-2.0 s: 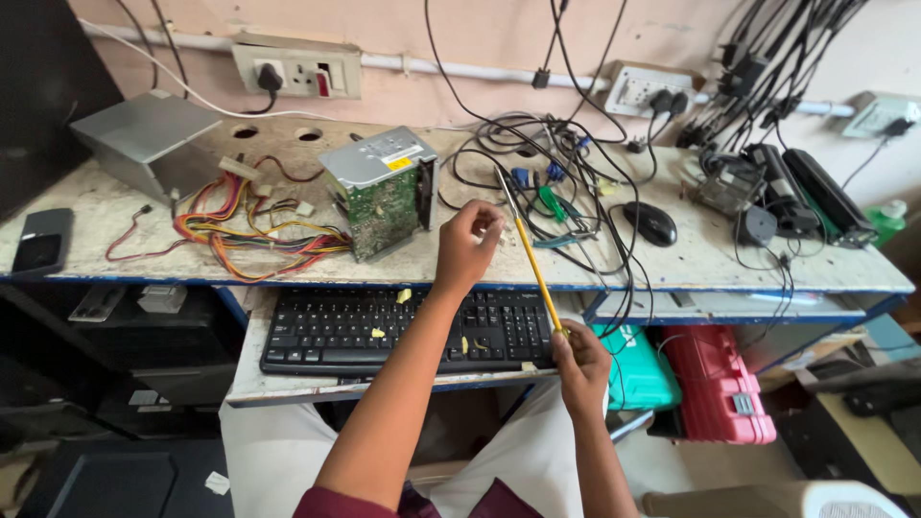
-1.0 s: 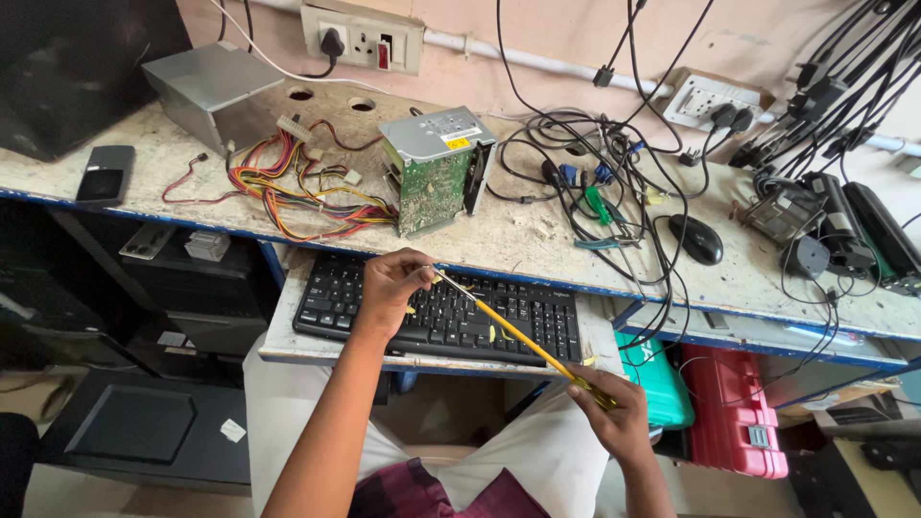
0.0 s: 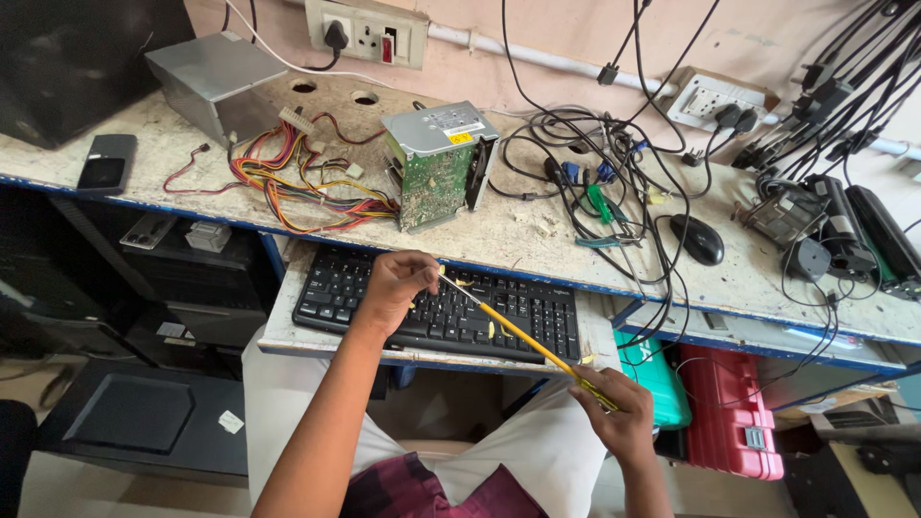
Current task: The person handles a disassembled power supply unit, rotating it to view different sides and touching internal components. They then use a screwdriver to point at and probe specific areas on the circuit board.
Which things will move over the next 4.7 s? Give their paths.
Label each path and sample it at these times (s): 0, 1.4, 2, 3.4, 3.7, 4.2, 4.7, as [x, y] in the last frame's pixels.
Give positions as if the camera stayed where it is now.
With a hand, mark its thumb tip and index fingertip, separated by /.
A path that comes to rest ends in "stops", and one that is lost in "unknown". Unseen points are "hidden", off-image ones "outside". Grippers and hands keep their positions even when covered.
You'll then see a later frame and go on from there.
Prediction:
long yellow screwdriver: [525, 340] [493, 334] [487, 333] [480, 318] [475, 317] stops
left hand: [434, 274]/[436, 270] [409, 246]/[425, 247] [407, 244]/[423, 246] [428, 261]/[439, 268] [425, 259]/[437, 267] [423, 258]/[436, 269] [424, 256]/[425, 270]
right hand: [572, 387]/[578, 364] [528, 393]/[533, 371] [523, 392]/[529, 371] [515, 377]/[522, 356] [509, 377]/[516, 352] [506, 380]/[513, 354] [504, 383]/[520, 358]

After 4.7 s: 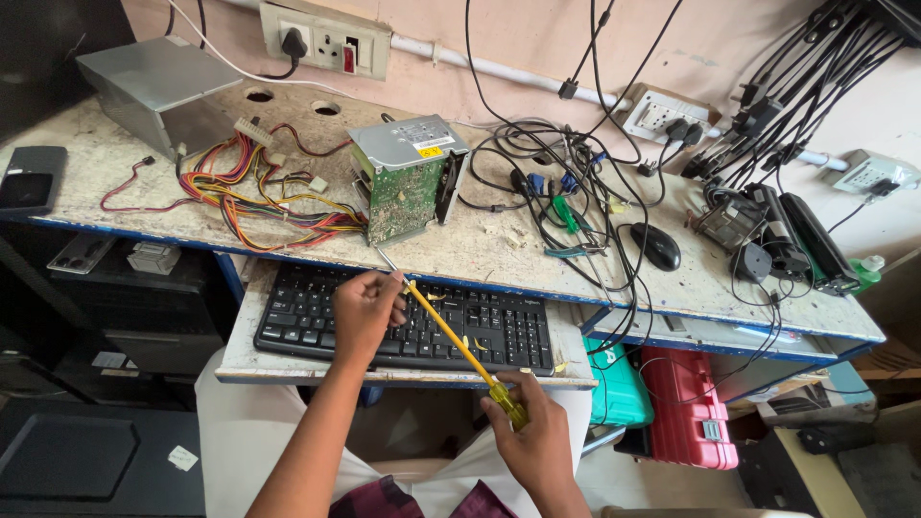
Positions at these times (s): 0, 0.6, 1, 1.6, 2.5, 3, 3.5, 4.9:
left hand: [400, 274]/[400, 289] [397, 272]/[369, 242] [402, 277]/[371, 242] [390, 279]/[371, 246] [384, 280]/[369, 246] [377, 283]/[364, 251] [379, 283]/[368, 252] [363, 287]/[361, 256]
right hand: [486, 402]/[501, 375] [486, 400]/[503, 384] [503, 387]/[512, 373] [503, 391]/[519, 377] [501, 396]/[506, 384] [494, 396]/[515, 384] [490, 401]/[512, 390] [499, 400]/[500, 390]

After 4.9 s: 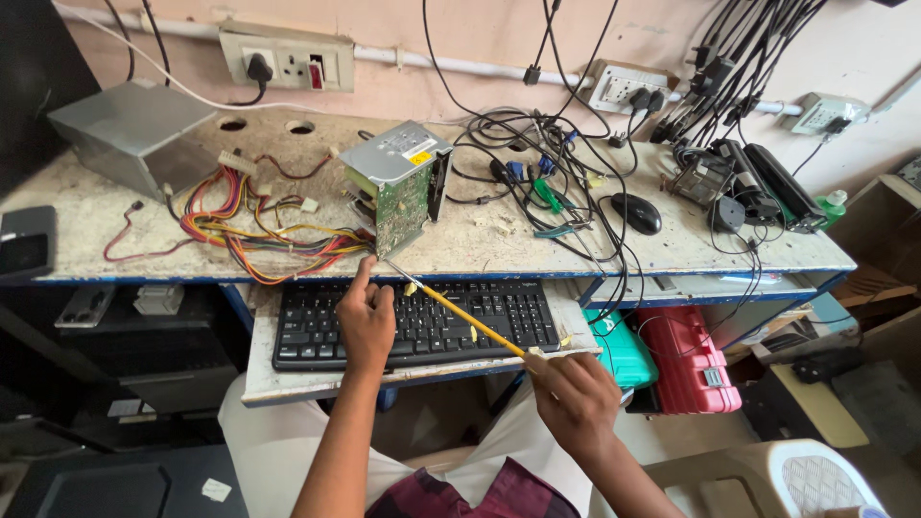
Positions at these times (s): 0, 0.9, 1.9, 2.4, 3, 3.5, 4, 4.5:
right hand: [531, 365]/[531, 356] [520, 369]/[515, 380] [531, 392]/[537, 362] [530, 386]/[536, 360] [522, 380]/[512, 392] [527, 374]/[524, 391] [526, 390]/[533, 383] [527, 392]/[531, 360]

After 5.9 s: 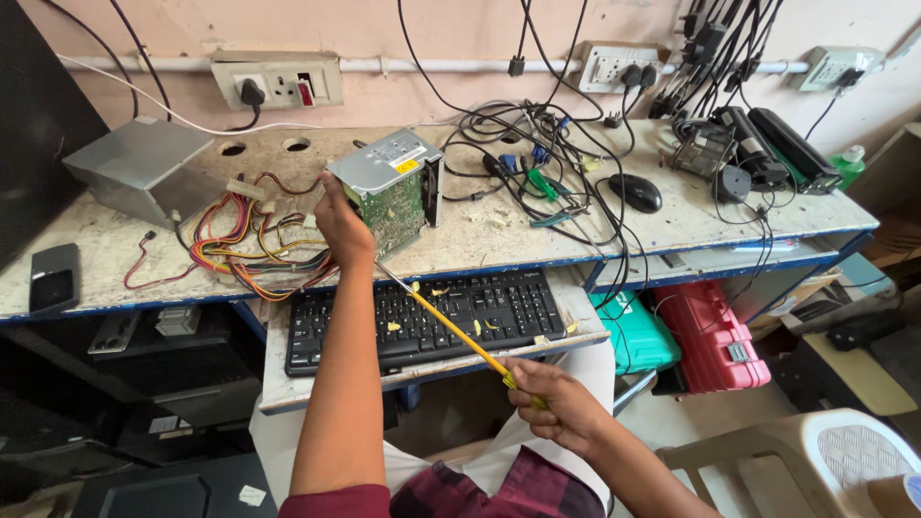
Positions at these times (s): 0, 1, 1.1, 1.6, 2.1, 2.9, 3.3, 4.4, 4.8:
long yellow screwdriver: [458, 332] [452, 340] [451, 338] [461, 334] [460, 338] [483, 318] [481, 313] [492, 311] [560, 237]
left hand: [322, 174]/[358, 171] [324, 181]/[356, 178] [323, 181]/[355, 177] [324, 183]/[354, 184] [325, 185]/[353, 182] [326, 188]/[349, 182] [334, 187]/[321, 168] [376, 263]/[388, 248] [470, 248]/[467, 240]
right hand: [517, 369]/[504, 367] [510, 386]/[486, 392] [505, 398]/[505, 391] [511, 378]/[509, 373] [527, 373]/[500, 385] [531, 358]/[537, 343] [530, 356]/[539, 324] [551, 353]/[556, 320] [580, 302]/[587, 289]

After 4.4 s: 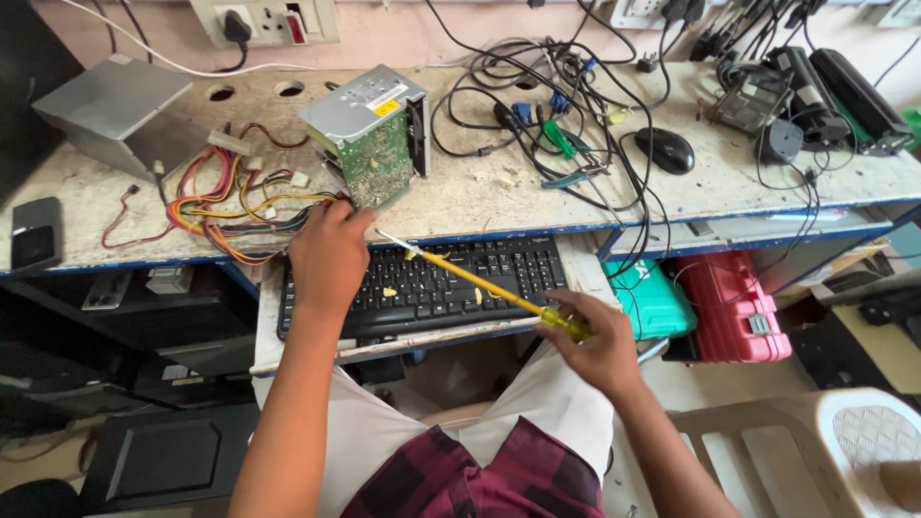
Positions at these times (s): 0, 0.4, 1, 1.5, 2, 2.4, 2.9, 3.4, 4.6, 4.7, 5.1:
long yellow screwdriver: [484, 283] [565, 202] [553, 196] [536, 204] [499, 271] [486, 275] [490, 277] [488, 280] [495, 280] [492, 275] [464, 276]
left hand: [357, 229]/[370, 213] [461, 215]/[458, 206] [518, 181]/[520, 176] [494, 166]/[483, 169] [389, 211]/[392, 205] [381, 209]/[388, 207] [386, 210]/[393, 210] [389, 210]/[395, 209] [375, 203]/[383, 197] [343, 202]/[350, 195] [334, 179]/[324, 154]
right hand: [544, 331]/[552, 296] [582, 275]/[591, 261] [583, 273]/[587, 256] [571, 277]/[576, 260] [544, 327]/[543, 301] [537, 330]/[537, 305] [544, 332]/[542, 305] [543, 333]/[542, 307] [550, 328]/[548, 301] [548, 326]/[546, 300] [524, 324]/[522, 297]

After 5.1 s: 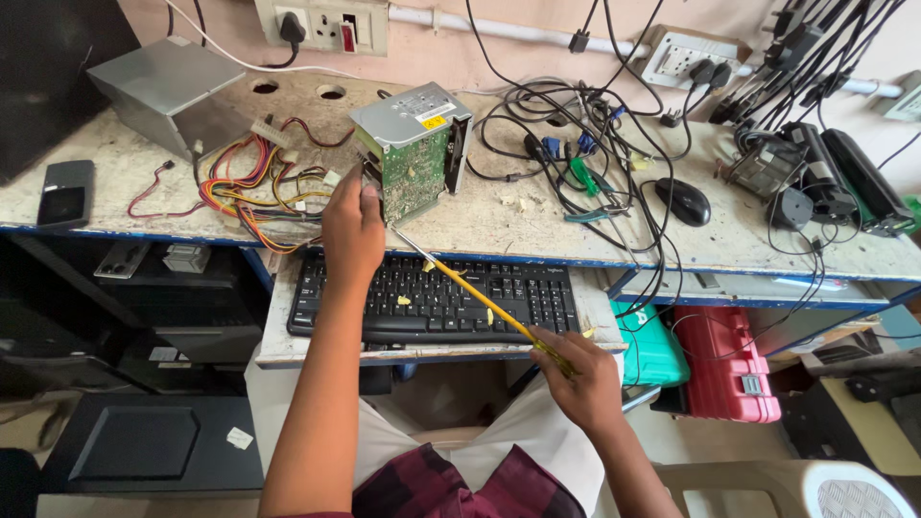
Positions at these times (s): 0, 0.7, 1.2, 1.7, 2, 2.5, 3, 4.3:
long yellow screwdriver: [481, 298] [482, 300] [480, 298] [481, 295] [482, 299] [477, 300] [467, 308] [470, 314]
left hand: [369, 187]/[362, 161] [372, 201]/[369, 176] [369, 201]/[368, 175] [369, 201]/[369, 175] [370, 202]/[369, 175] [371, 205]/[369, 180] stops
right hand: [534, 354]/[536, 327] [531, 354]/[532, 327] [530, 354]/[530, 326] [534, 348]/[551, 335] [535, 347]/[538, 345] [525, 355]/[539, 340] [521, 353]/[510, 365] [539, 359]/[508, 362]

